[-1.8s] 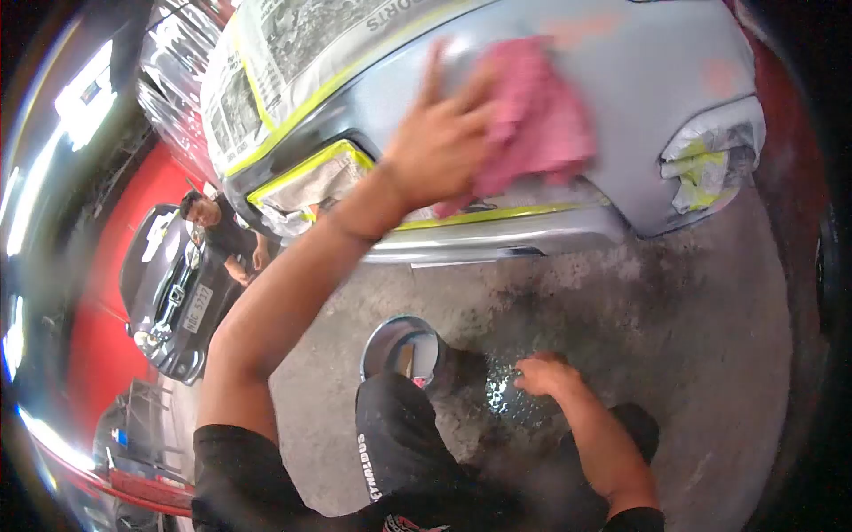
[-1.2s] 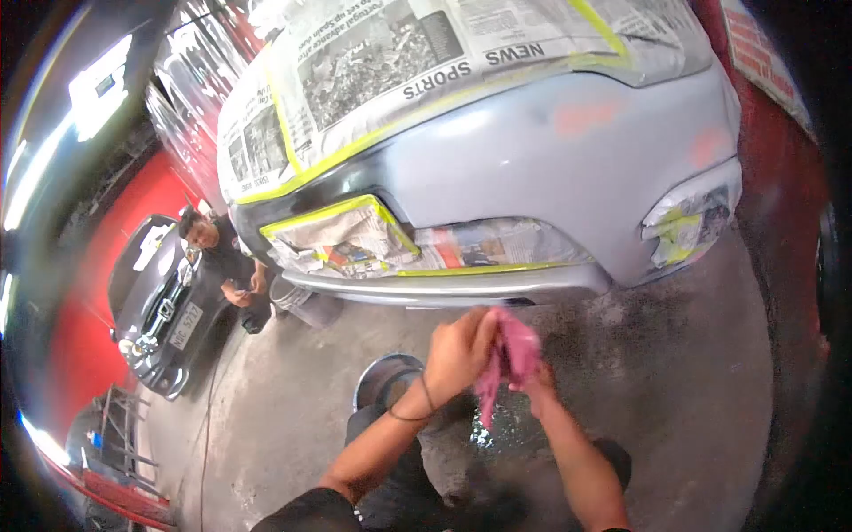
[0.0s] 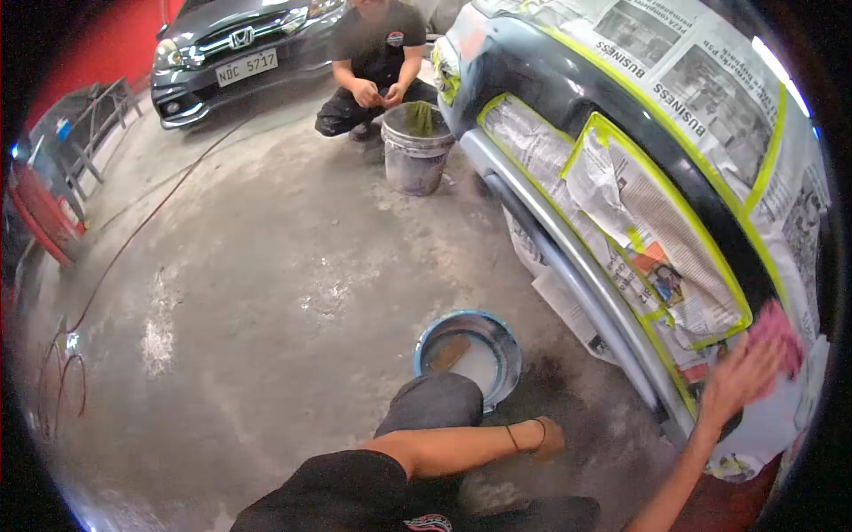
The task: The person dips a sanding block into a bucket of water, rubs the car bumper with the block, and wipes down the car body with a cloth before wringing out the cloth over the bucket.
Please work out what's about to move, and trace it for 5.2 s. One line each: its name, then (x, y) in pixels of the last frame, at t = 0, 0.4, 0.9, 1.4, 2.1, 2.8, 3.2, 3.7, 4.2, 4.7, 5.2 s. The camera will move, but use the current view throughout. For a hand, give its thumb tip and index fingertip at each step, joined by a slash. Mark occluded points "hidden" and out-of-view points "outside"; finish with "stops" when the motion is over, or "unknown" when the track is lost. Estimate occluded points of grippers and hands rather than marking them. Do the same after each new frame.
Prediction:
pink cloth: (776, 336) (763, 341) (764, 370) (776, 397) (664, 405) (616, 338) (674, 433) (617, 449) (584, 431) (558, 260) (657, 417)
left hand: (545, 462)/(541, 452) (545, 474)/(544, 463) (552, 467)/(547, 454) (545, 457)/(544, 443) (525, 487)/(528, 480) (538, 480)/(526, 467) (552, 472)/(537, 461) (601, 416)/(601, 429) (584, 414)/(597, 422) (558, 288)/(567, 254) (640, 444)/(663, 415)
right hand: (752, 344)/(772, 339) (739, 347)/(758, 337) (745, 367)/(772, 362) (758, 384)/(782, 385) (642, 397)/(655, 391) (609, 337)/(617, 310) (671, 431)/(687, 415) (667, 458)/(664, 432) (581, 449)/(584, 433) (595, 454)/(600, 440) (552, 471)/(556, 453)

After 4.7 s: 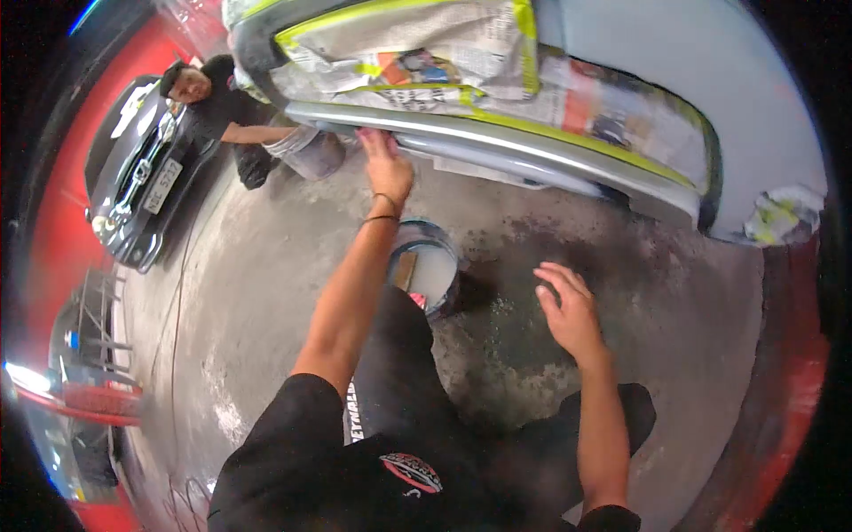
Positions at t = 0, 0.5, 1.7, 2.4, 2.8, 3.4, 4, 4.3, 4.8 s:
pink cloth: (375, 138) (605, 202) (521, 243) (523, 288) (511, 274) (527, 271) (558, 269) (555, 274) (540, 306)
dark sanding block with yellow edge: hidden hidden hidden hidden (407, 258) (392, 274) (362, 295) (347, 191) (358, 174)
left hand: (400, 157)/(379, 127) (611, 247)/(608, 194) (535, 248)/(551, 242) (435, 298)/(434, 290) (406, 272)/(407, 272) (381, 251)/(402, 275) (348, 292)/(354, 287) (349, 191)/(346, 181) (464, 183)/(470, 148)
right hand: (548, 288)/(546, 269) (539, 332)/(535, 310) (579, 269)/(557, 257) (542, 270)/(531, 273) (526, 251)/(519, 255) (545, 249)/(537, 250) (576, 248)/(565, 246) (573, 252)/(565, 251) (549, 286)/(549, 287)

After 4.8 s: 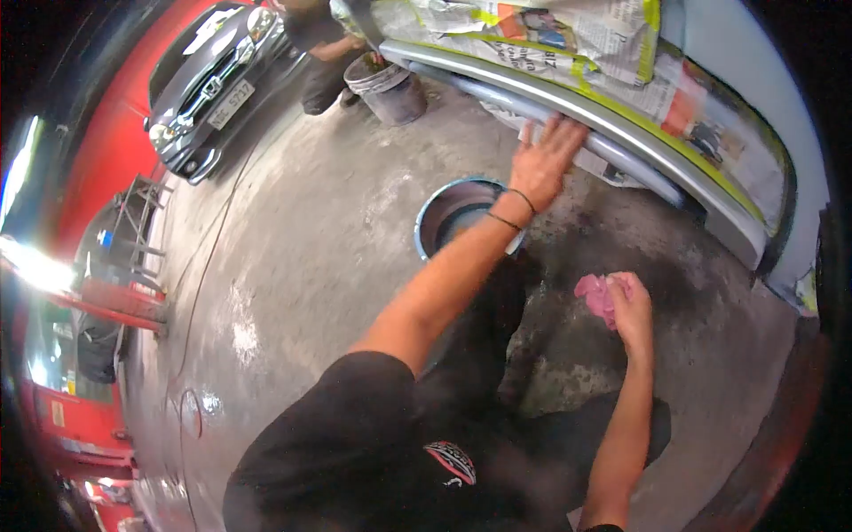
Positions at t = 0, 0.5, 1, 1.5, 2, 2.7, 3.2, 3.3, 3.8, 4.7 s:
pink cloth: (598, 298) (589, 305) (562, 286) (688, 366) (679, 382) (664, 366) (622, 306) (644, 312) (668, 298) (647, 305)
dark sanding block with yellow edge: (448, 119) (462, 106) (476, 94) (455, 87) (461, 85) (435, 76) (582, 153) (504, 117) hidden hidden
left hand: (555, 153)/(569, 121) (520, 140)/(534, 109) (472, 104)/(468, 77) (453, 96)/(437, 70) (469, 104)/(469, 82) (424, 70)/(438, 66) (548, 127)/(571, 123) (485, 97)/(511, 88) (602, 185)/(598, 142) (496, 101)/(479, 97)
right hand: (612, 280)/(610, 281) (605, 286)/(604, 284) (578, 267)/(576, 269) (705, 348)/(701, 350) (700, 365)/(693, 372) (691, 364)/(684, 368) (654, 294)/(651, 294) (663, 301)/(660, 300) (691, 289)/(686, 287) (664, 293)/(662, 292)

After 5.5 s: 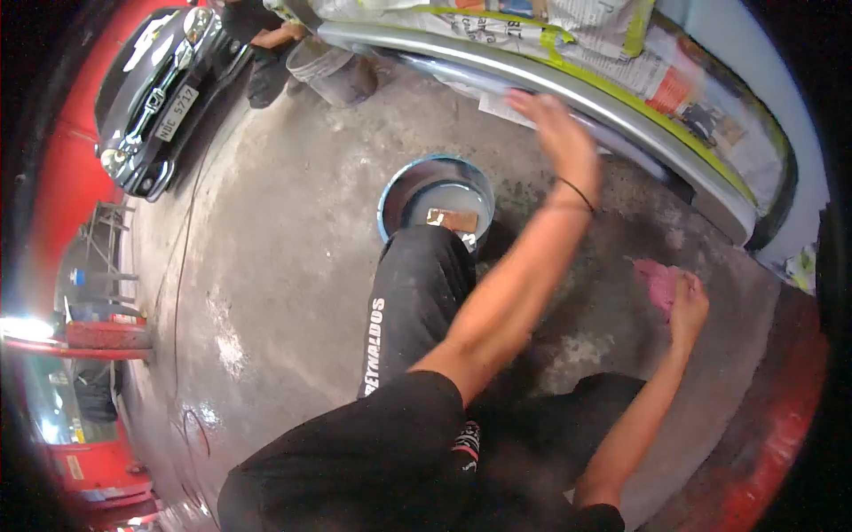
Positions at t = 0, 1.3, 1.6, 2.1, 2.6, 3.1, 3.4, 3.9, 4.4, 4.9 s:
pink cloth: (660, 285) (660, 303) (576, 264) (523, 279) hidden hidden hidden hidden hidden hidden
dark sanding block with yellow edge: hidden (502, 121) (549, 192) (591, 268) (511, 211) (456, 206) (434, 205) (592, 246) (659, 177) (689, 199)
left hand: (534, 96)/(512, 91) (475, 100)/(501, 116) (520, 175)/(553, 202) (581, 225)/(561, 278) (415, 181)/(410, 190) (404, 222)/(399, 215) (416, 213)/(412, 206) (414, 217)/(407, 211) stops
right hand: (685, 277)/(681, 274) (680, 293)/(679, 287) (590, 257)/(594, 251) (596, 254)/(610, 232) (506, 209)/(504, 197) (457, 239)/(456, 225) (450, 217)/(451, 205) (607, 238)/(605, 229) (660, 190)/(671, 154) (668, 183)/(672, 152)

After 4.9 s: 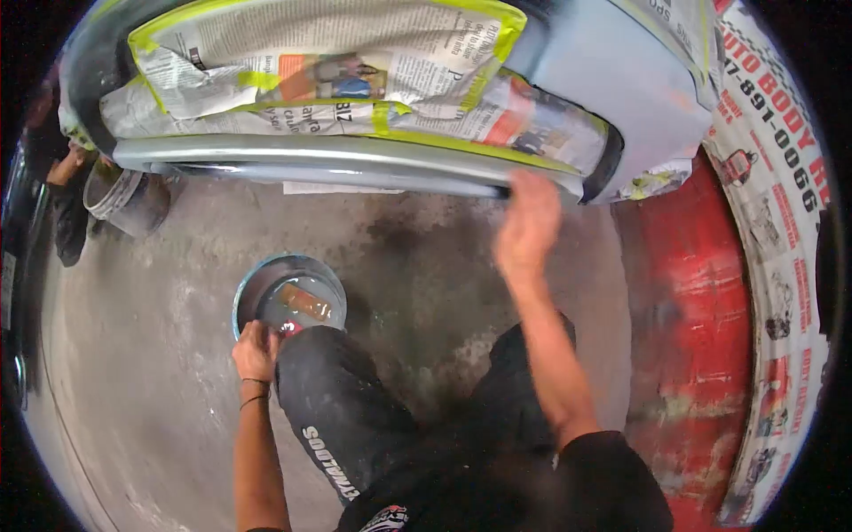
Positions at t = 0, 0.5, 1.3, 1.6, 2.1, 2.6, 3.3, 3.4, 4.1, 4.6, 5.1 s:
dark sanding block with yellow edge: (532, 206) (556, 209) (623, 178) (620, 183) (627, 180) (641, 162) (551, 89) (586, 96) (576, 73) (645, 84) (674, 97)
right hand: (511, 203)/(508, 177) (548, 213)/(556, 186) (603, 167)/(621, 162) (598, 174)/(616, 175) (604, 175)/(623, 176) (620, 151)/(637, 150) (549, 101)/(580, 92) (562, 105)/(591, 97) (541, 49)/(568, 51) (618, 62)/(625, 63) (648, 101)/(654, 76)

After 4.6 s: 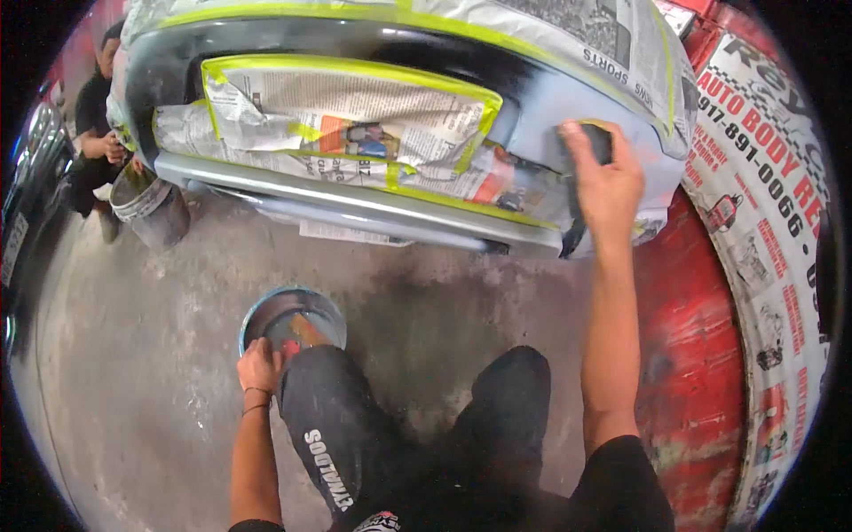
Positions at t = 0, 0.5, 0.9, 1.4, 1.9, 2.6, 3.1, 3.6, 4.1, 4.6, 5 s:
dark sanding block with yellow edge: (590, 142) (627, 150) (613, 208) (503, 329) (289, 327) (312, 298) (492, 388) (611, 301) (603, 280) (612, 266) (577, 277)
left hand: (275, 352)/(267, 348) (274, 352)/(267, 347) (270, 356)/(263, 349) (265, 353)/(267, 355) (284, 355)/(276, 352) (290, 352)/(284, 351) (270, 388)/(265, 386) (313, 369)/(316, 382) (348, 391)/(344, 396) (375, 402)/(367, 401) (403, 411)/(387, 410)
right hand: (566, 128)/(576, 128) (604, 157)/(608, 135) (584, 215)/(595, 197) (517, 327)/(514, 323) (300, 322)/(285, 313) (316, 292)/(316, 287) (498, 385)/(498, 383) (607, 308)/(614, 298) (600, 268)/(610, 265) (609, 267)/(621, 262) (574, 276)/(584, 274)

